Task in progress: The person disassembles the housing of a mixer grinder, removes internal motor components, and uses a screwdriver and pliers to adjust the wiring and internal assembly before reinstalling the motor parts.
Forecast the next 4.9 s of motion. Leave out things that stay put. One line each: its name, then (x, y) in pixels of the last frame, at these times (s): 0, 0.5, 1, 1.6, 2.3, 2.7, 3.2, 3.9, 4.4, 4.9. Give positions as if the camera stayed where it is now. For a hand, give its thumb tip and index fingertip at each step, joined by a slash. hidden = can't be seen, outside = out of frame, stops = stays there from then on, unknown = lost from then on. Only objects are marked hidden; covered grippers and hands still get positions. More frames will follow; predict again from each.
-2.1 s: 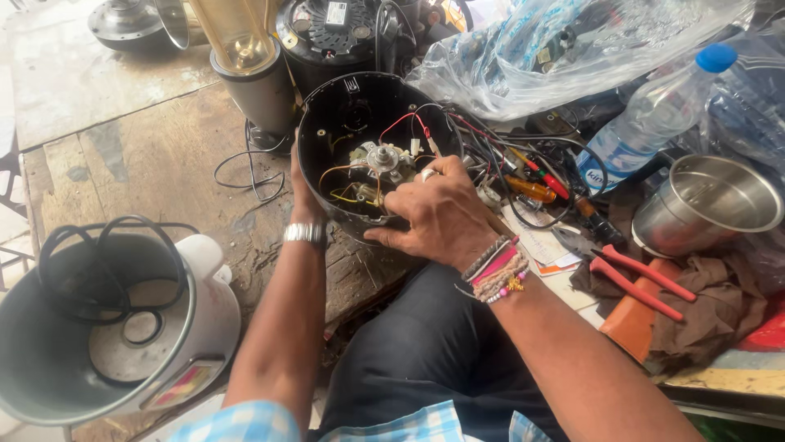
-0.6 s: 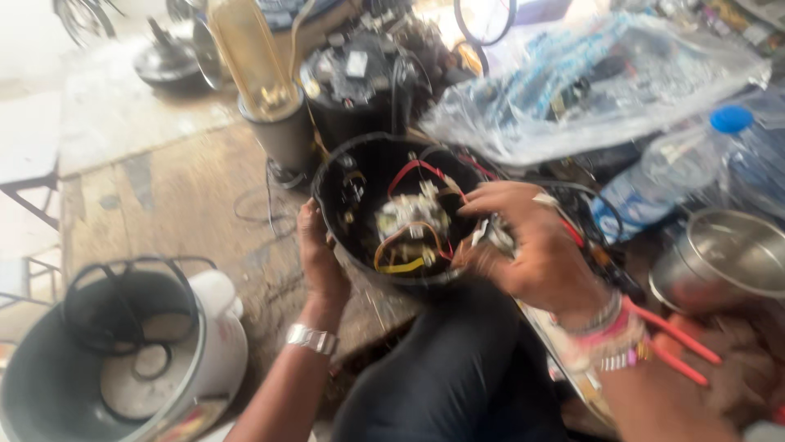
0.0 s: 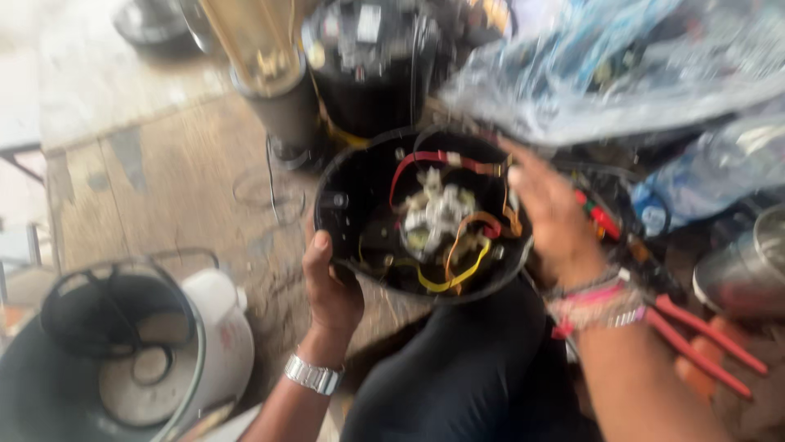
black round lower grinder housing: (423, 215) (409, 208) (410, 204) (410, 212) (417, 203) (413, 212) (404, 210) (385, 202) (353, 182) (350, 187)
metal electric motor with wires: (437, 217) (420, 211) (424, 209) (431, 218) (431, 209) (439, 220) (427, 221) (406, 211) hidden hidden
left hand: (320, 233)/(334, 188) (310, 163)/(338, 149) (315, 162)/(343, 153) (316, 158)/(341, 159) (327, 155)/(331, 148) (456, 317)/(432, 302) (447, 313)/(421, 306) (489, 258)/(482, 210) (356, 172)/(333, 164) (368, 187)/(348, 141)
right hand: (518, 176)/(504, 150) (438, 241)/(430, 176) (413, 234)/(422, 187) (497, 160)/(491, 143) (500, 158)/(490, 140) (505, 157)/(486, 143) (483, 269)/(483, 231) (451, 278)/(453, 246) (422, 242)/(400, 233) (410, 242)/(398, 235)

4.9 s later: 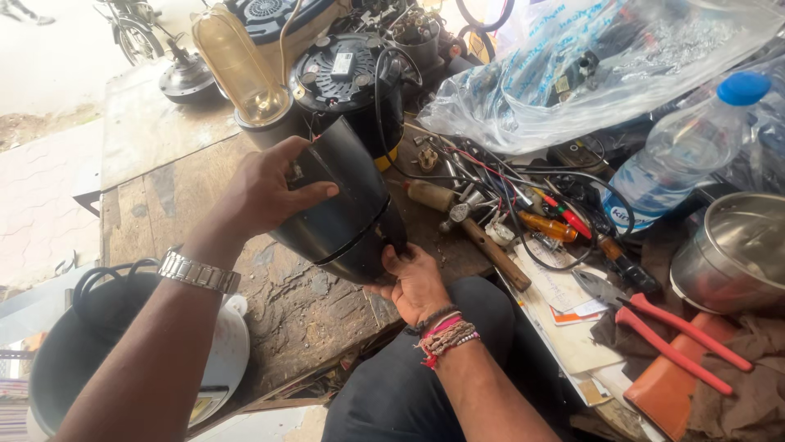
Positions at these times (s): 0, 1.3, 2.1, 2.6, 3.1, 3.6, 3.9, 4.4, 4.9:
black round lower grinder housing: (329, 196) (328, 193) (344, 202) (351, 222) (348, 227) (346, 226) (384, 220) (412, 212) (398, 212)
black tapered upper grinder cover: (370, 249) (369, 248) (379, 258) (446, 209) (436, 204) (430, 203) (468, 197) (497, 201) (485, 197)
left hand: (332, 191)/(319, 157) (333, 191)/(312, 162) (353, 204)/(333, 172) (320, 222)/(321, 207) (319, 232)/(323, 217) (320, 232)/(325, 219) (366, 230)/(362, 224) (402, 212)/(394, 223) (379, 214)/(376, 222)
right hand: (389, 246)/(385, 242) (393, 243)/(381, 242) (395, 238)/(381, 242) (427, 204)/(466, 151) (408, 198)/(440, 156) (411, 196)/(451, 146) (461, 176)/(499, 143) (491, 171)/(499, 153) (472, 170)/(501, 146)

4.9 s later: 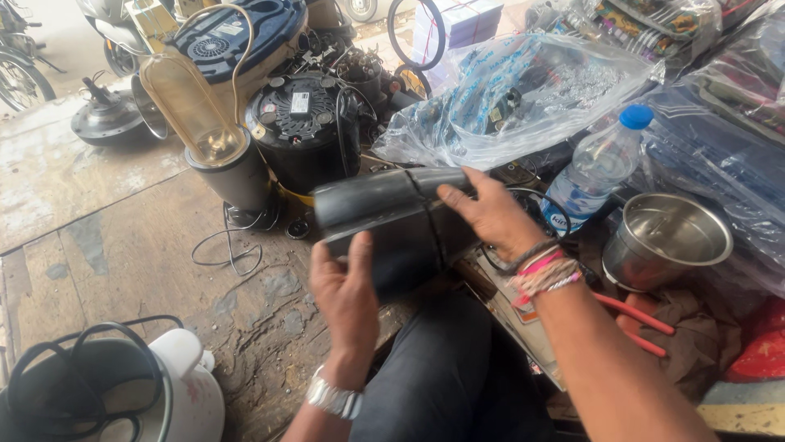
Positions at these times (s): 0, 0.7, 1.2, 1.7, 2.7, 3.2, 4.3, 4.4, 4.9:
black round lower grinder housing: (374, 233) (297, 334) (343, 325) (353, 323) (350, 322) (360, 323) (326, 333) stops
black tapered upper grinder cover: (451, 211) (308, 257) (332, 259) (322, 266) (320, 270) (327, 274) (343, 219) (339, 210) (385, 183)
left hand: (358, 237)/(355, 244) (259, 326)/(289, 319) (257, 292)/(253, 279) (285, 264)/(272, 238) (282, 275)/(272, 240) (282, 275)/(278, 241) (295, 204)/(281, 174) (300, 186)/(289, 158) (283, 201)/(269, 175)
right hand: (437, 189)/(456, 166) (295, 301)/(272, 259) (419, 243)/(416, 232) (406, 242)/(402, 249) (399, 246)/(400, 241) (395, 248)/(394, 239) (433, 233)/(422, 208) (419, 256)/(427, 207) (422, 259)/(446, 213)

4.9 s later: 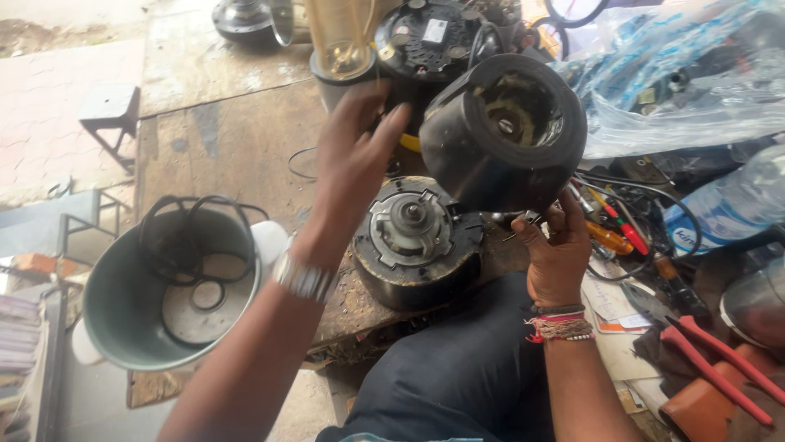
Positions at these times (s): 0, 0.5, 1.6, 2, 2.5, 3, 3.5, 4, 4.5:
black round lower grinder housing: (417, 252) (421, 245) (427, 241) (427, 241) (419, 244) (421, 242) (414, 237) (405, 238) (403, 241)
black tapered upper grinder cover: (503, 133) (575, 118) (548, 117) (548, 120) (558, 119) (538, 154) (493, 117) stops
left hand: (407, 118)/(394, 89) (371, 246)/(369, 226) (430, 228)/(407, 175) (388, 236)/(377, 168) (390, 248)/(357, 203) (379, 237)/(364, 202) (376, 240)/(351, 195) (406, 283)/(347, 201) (406, 285)/(347, 204)
right hand: (514, 224)/(554, 183) (547, 212)/(562, 203) (536, 210)/(558, 187) (538, 214)/(557, 192) (547, 213)/(564, 197) (589, 210)/(603, 193) (494, 205)/(519, 150) (403, 243)/(403, 185) (405, 237)/(405, 190)

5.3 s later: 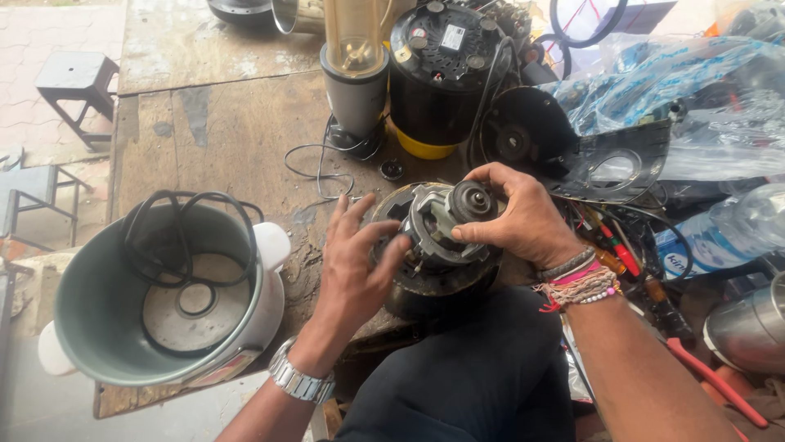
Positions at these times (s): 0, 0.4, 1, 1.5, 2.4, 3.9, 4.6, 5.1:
black round lower grinder housing: (435, 258) (435, 258) (435, 258) (435, 258) (437, 255) (432, 243) stops
metal electric motor with wires: (451, 223) (453, 223) (436, 226) (428, 230) stops
left hand: (409, 249)/(395, 221) (419, 264)/(424, 250) (435, 288)/(434, 276) (435, 287)/(455, 277) (422, 290)/(370, 219) (438, 293)/(376, 202) stops
right hand: (455, 236)/(463, 187) (454, 237)/(462, 187) (460, 243)/(428, 197) (436, 255)/(428, 196) (464, 248)/(409, 221) (435, 253)/(421, 202) stops

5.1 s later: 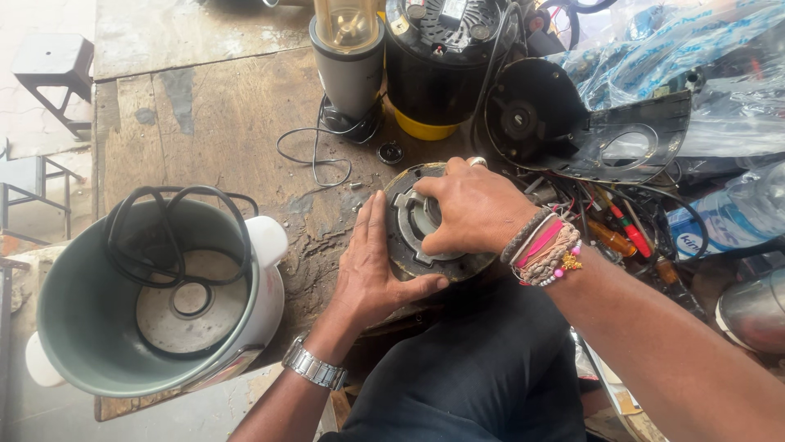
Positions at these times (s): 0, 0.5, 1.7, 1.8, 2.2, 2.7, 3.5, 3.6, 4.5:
left hand: (443, 288)/(375, 193) (440, 288)/(372, 192) (441, 281)/(399, 215) (435, 276)/(398, 222) (418, 278)/(407, 224) (418, 278)/(401, 232) (434, 293)/(379, 203) (434, 294)/(374, 200) (439, 301)/(375, 194)
right hand: (435, 246)/(421, 188) (447, 226)/(444, 155) (460, 249)/(412, 186) (458, 248)/(413, 185) (456, 250)/(411, 183) (453, 254)/(409, 190) (481, 254)/(402, 196) (484, 245)/(403, 208) (477, 234)/(414, 190)

